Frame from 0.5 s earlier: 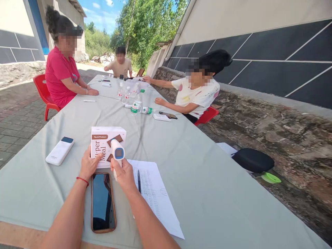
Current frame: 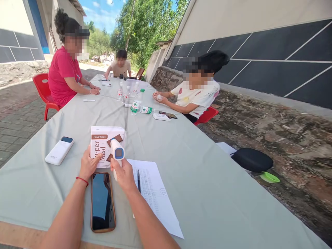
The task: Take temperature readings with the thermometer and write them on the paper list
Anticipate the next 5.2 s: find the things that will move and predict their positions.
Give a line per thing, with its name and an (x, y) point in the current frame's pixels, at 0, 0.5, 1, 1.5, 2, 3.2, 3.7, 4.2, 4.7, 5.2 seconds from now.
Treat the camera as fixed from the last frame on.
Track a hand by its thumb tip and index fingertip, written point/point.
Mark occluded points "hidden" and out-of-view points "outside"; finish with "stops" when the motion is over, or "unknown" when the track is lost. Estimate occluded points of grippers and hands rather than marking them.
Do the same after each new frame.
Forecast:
white and blue infrared thermometer: (117, 158) (117, 158) (117, 158) (117, 159) (153, 168) (219, 209) (200, 195) (192, 186) (195, 193) (195, 193)
white Super Meal box: (107, 146) (107, 146) (107, 146) (107, 146) (107, 145) (102, 141) (104, 142) (105, 140) stops
black pen: (139, 182) (139, 182) (139, 182) (139, 182) (139, 182) (139, 182) (139, 182) (139, 182) (139, 182) (186, 176)
left hand: (102, 152)/(98, 147) (102, 152)/(98, 148) (102, 152)/(98, 148) (102, 153)/(98, 148) (103, 151)/(99, 147) (103, 150)/(96, 144) (106, 150)/(100, 146) (111, 151)/(104, 144) (108, 153)/(98, 142) (108, 154)/(99, 143)
right hand: (112, 158)/(111, 164) (112, 159)/(111, 165) (112, 159)/(111, 164) (112, 159)/(112, 166) (144, 171)/(144, 180) (205, 208)/(198, 214) (192, 197)/(188, 198) (189, 192)/(192, 191) (148, 176)/(139, 175) (169, 167)/(170, 167)

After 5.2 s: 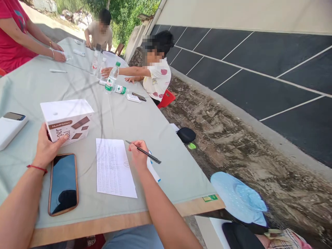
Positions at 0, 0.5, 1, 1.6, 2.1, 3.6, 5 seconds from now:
black pen: (144, 151) (138, 149) (137, 148) stops
right hand: (131, 144)/(132, 145) (124, 147)/(124, 147) stops

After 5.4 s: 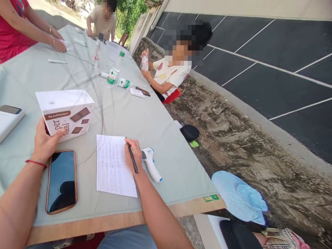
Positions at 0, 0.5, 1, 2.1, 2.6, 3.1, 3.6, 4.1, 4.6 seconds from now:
white and blue infrared thermometer: (150, 163) (150, 163) (144, 160) (71, 130) (73, 130) (72, 131) (75, 132) (142, 156) (149, 159)
white Super Meal box: (66, 114) (63, 120) (62, 123) (66, 122) (67, 122) (67, 122) (66, 121) (63, 119) (62, 117)
black pen: (132, 156) (111, 162) stops
left hand: (68, 127)/(57, 118) (53, 126)/(52, 122) (53, 127)/(52, 124) (56, 127)/(55, 124) (58, 127)/(56, 125) (57, 127)/(56, 125) (58, 128)/(56, 125) (58, 125)/(54, 122) (60, 123)/(53, 120)
right hand: (127, 145)/(124, 141) (131, 150)/(126, 143) (143, 164)/(144, 164) (73, 134)/(73, 137) (73, 135)/(74, 139) (72, 135)/(74, 142) (75, 135)/(77, 145) (135, 162)/(132, 166) (148, 165)/(151, 159)

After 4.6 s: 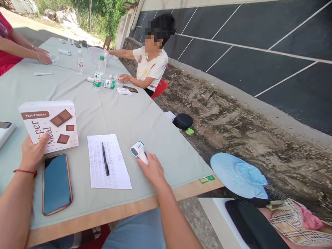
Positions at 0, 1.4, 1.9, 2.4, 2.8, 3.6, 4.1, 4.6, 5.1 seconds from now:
white Super Meal box: (51, 126) (61, 124) stops
black pen: (105, 159) (135, 140) (129, 141) (129, 140) (128, 142) stops
right hand: (140, 159)/(143, 153) (121, 140)/(121, 138) (116, 142)/(117, 143) (116, 142)/(116, 143) stops

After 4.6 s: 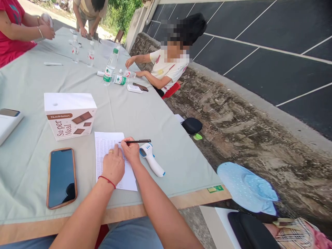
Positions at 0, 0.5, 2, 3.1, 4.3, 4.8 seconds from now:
white and blue infrared thermometer: (150, 158) (150, 158) (150, 158) (116, 160) (118, 168) (117, 172)
white Super Meal box: (71, 116) (71, 116) (71, 116) (83, 130) (99, 154) (69, 158)
black pen: (135, 141) (136, 141) (128, 153) hidden hidden hidden
smartphone in an orange case: (62, 178) (62, 178) (62, 178) (62, 178) (62, 178) (27, 181)
left hand: (119, 159)/(119, 150) (119, 159)/(120, 150) (113, 152)/(117, 146) (71, 132)/(71, 124) (93, 160)/(87, 149) (52, 163)/(54, 147)
right hand: (122, 142)/(123, 144) (123, 142)/(123, 143) (124, 145)/(119, 139) (111, 163)/(104, 169) (110, 171)/(108, 179) (112, 178)/(107, 184)

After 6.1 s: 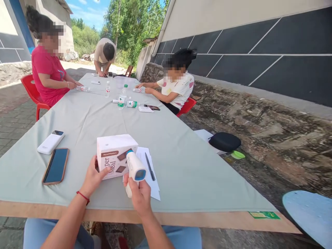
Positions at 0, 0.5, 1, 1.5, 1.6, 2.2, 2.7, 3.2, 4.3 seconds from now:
white and blue infrared thermometer: (134, 171) (121, 157) (120, 156) (120, 156) (119, 157) (120, 156) (120, 157) (173, 158) (188, 164)
white Super Meal box: (117, 156) (113, 147) (113, 147) (112, 147) (112, 147) (112, 148) (112, 148) (104, 144) (101, 135)
black pen: (150, 167) (150, 167) (150, 167) (150, 167) (150, 167) (150, 167) (150, 167) (150, 167) (165, 156)
left hand: (111, 167)/(101, 152) (106, 153)/(103, 147) (108, 155)/(103, 148) (107, 155)/(102, 148) (108, 155)/(102, 148) (107, 155)/(102, 148) (107, 155)/(102, 148) (100, 152)/(92, 145) (103, 153)/(83, 138)
right hand: (130, 175)/(126, 182) (117, 159)/(116, 167) (116, 159)/(114, 166) (115, 160)/(114, 167) (115, 160)/(114, 167) (115, 159)/(115, 168) (115, 160)/(115, 168) (171, 163)/(174, 160) (164, 155)/(159, 150)

